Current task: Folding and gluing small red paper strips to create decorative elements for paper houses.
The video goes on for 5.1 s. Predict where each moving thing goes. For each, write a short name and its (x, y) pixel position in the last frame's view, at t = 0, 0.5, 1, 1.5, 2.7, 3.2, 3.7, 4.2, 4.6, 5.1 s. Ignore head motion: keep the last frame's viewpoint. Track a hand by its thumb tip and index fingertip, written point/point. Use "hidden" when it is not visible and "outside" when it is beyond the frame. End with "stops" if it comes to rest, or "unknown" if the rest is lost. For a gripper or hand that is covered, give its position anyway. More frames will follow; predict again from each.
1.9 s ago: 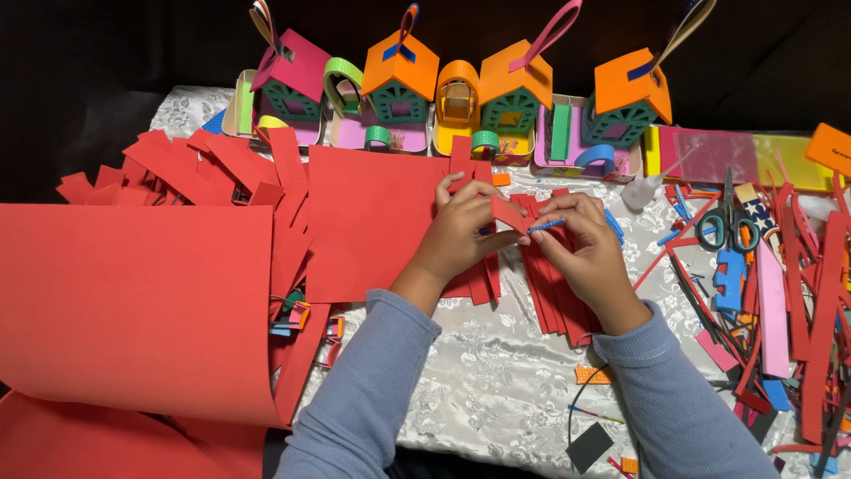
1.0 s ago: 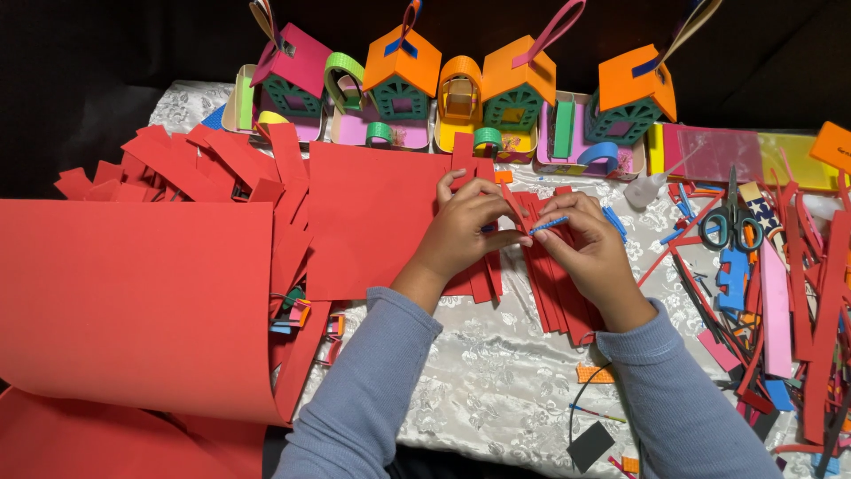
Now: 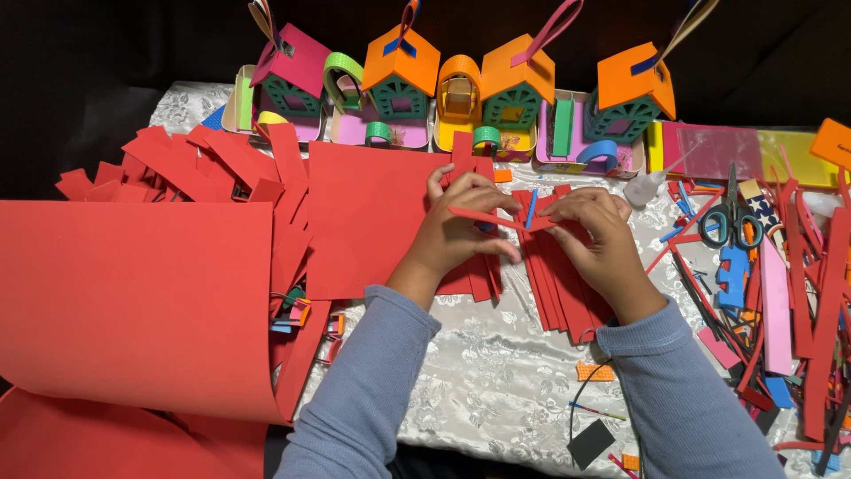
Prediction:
red paper strip with blue trim: (521, 226) (524, 212) (525, 204) (521, 198) stops
left hand: (522, 261)/(517, 210) (526, 233)/(521, 198) (518, 221)/(519, 192) (513, 215)/(511, 187) (507, 209)/(505, 180) (508, 210)/(507, 184) stops
right hand: (547, 226)/(553, 221) (559, 215)/(560, 212) (554, 219)/(567, 210) (610, 200)/(654, 196) (645, 177)/(643, 164) (646, 183)/(636, 175) stops

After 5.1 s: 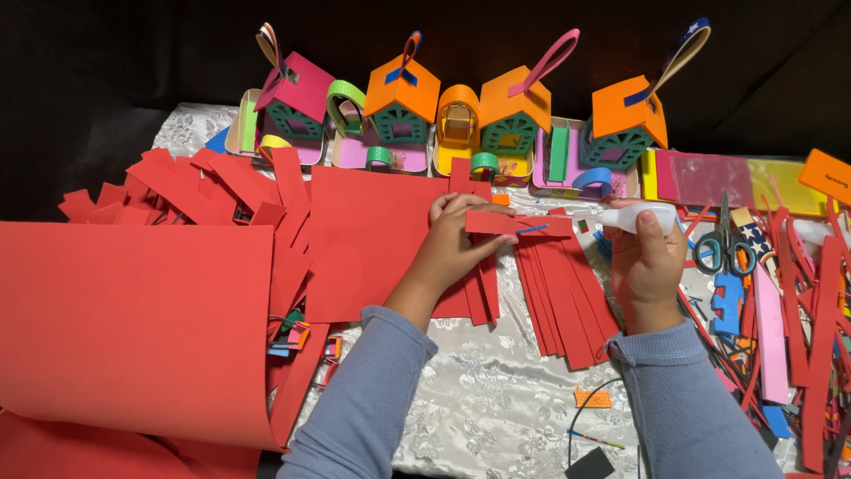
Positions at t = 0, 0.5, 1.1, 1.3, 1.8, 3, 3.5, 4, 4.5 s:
white glue bottle: (642, 218) (643, 218) (644, 217) (643, 217) (643, 218) (646, 219) (643, 219) (700, 211) (642, 215)
right hand: (647, 212)/(635, 208) (648, 213)/(635, 207) (648, 213)/(636, 209) (649, 213)/(635, 206) (648, 213)/(635, 209) (652, 215)/(640, 211) (645, 214)/(633, 212) (705, 202)/(718, 207) (640, 214)/(662, 202)

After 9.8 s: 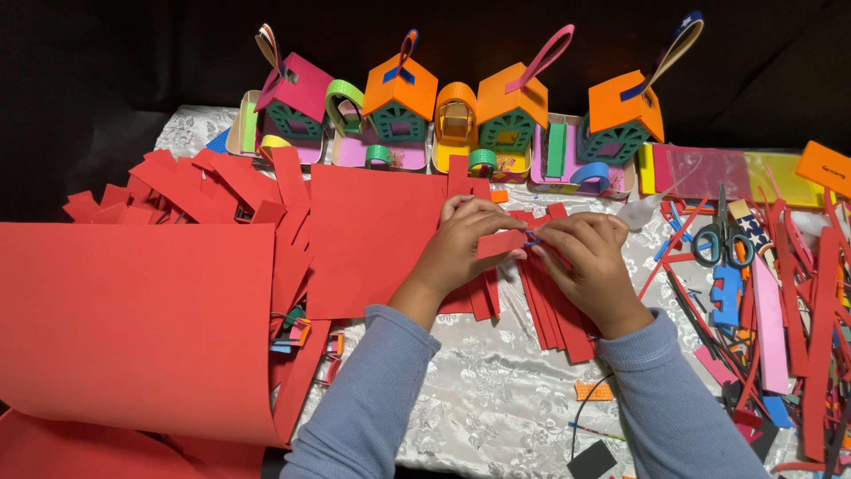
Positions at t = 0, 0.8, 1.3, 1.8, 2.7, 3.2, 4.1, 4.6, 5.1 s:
red paper strip with blue trim: (525, 237) (525, 238) (515, 221) (512, 223) (514, 221) (520, 204) (492, 223) (511, 219) (517, 219)
small thin blue strip: (529, 238) (529, 240) (521, 221) (521, 225) (515, 233) (524, 212) (496, 230) (522, 226) (524, 223)
red paper strip with blue trim: (492, 291) (492, 291) (492, 291) (492, 291) (492, 291) (492, 291) (492, 291) (498, 232) (497, 232)
left hand: (521, 256)/(520, 228) (521, 258)/(520, 230) (508, 235)/(504, 206) (510, 239)/(508, 210) (481, 205)/(477, 160) (453, 192)/(454, 157) (402, 186)/(429, 157) stops
right hand: (539, 244)/(537, 232) (536, 243)/(534, 236) (543, 236)/(552, 210) (543, 236)/(551, 209) (565, 226)/(553, 229) (561, 229)/(563, 216) (493, 293)/(483, 262) (502, 288)/(503, 267) (502, 285)/(504, 267)

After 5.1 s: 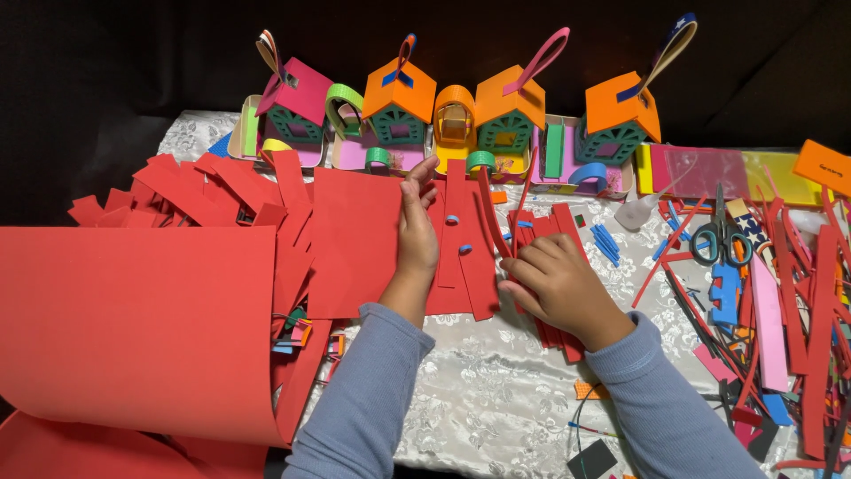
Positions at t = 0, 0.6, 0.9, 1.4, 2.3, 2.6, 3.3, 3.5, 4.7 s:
red paper strip with blue trim: (516, 220) (495, 224) (501, 191) stops
small thin blue strip: (523, 224) (499, 227) (500, 226) (500, 226) (500, 226) (500, 226) (500, 226) (500, 226) hidden
red paper strip with blue trim: (496, 233) (479, 243) (488, 292) stops
plain red paper strip: (568, 224) (568, 224) (568, 224) (568, 224) (568, 224) (575, 270) (599, 253) (600, 254) (560, 225)
left hand: (403, 189)/(432, 159) (401, 186)/(433, 157) (401, 185)/(435, 158) (398, 186)/(427, 156) (405, 189)/(433, 157) (405, 189)/(434, 157) (420, 196)/(445, 162) (512, 238)/(508, 197) (531, 257)/(522, 252)
right hand: (501, 286)/(503, 267) (490, 302)/(480, 268) (489, 306)/(479, 273) (530, 248)/(524, 228) (576, 227)/(582, 216) (559, 235)/(572, 217) (596, 211)/(592, 207) (603, 205)/(599, 206) (564, 233)/(554, 219)

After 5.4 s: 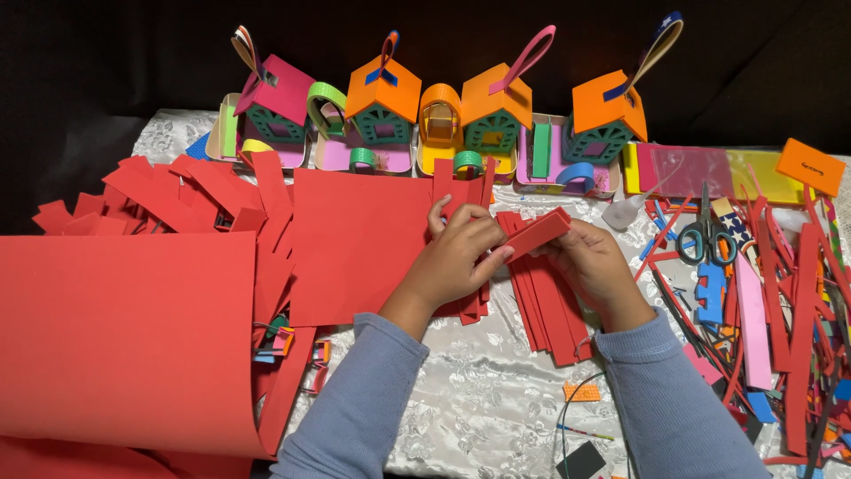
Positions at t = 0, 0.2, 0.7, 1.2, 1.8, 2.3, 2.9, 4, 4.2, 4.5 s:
left hand: (511, 251)/(501, 251) (510, 247)/(498, 249) (508, 247)/(493, 250) (508, 245)/(495, 246) (511, 249)/(500, 242) (517, 260)/(496, 253) (514, 258)/(504, 254) (513, 254)/(494, 262) (511, 255)/(491, 268) (505, 255)/(484, 272)
right hand: (560, 226)/(535, 224) (566, 224)/(536, 218) (564, 229)/(536, 218) (561, 229)/(532, 217) (568, 225)/(544, 215) (580, 222)/(551, 215) (580, 222)/(550, 214) (583, 221)/(553, 206) (578, 221)/(550, 212) (571, 223)/(548, 219)

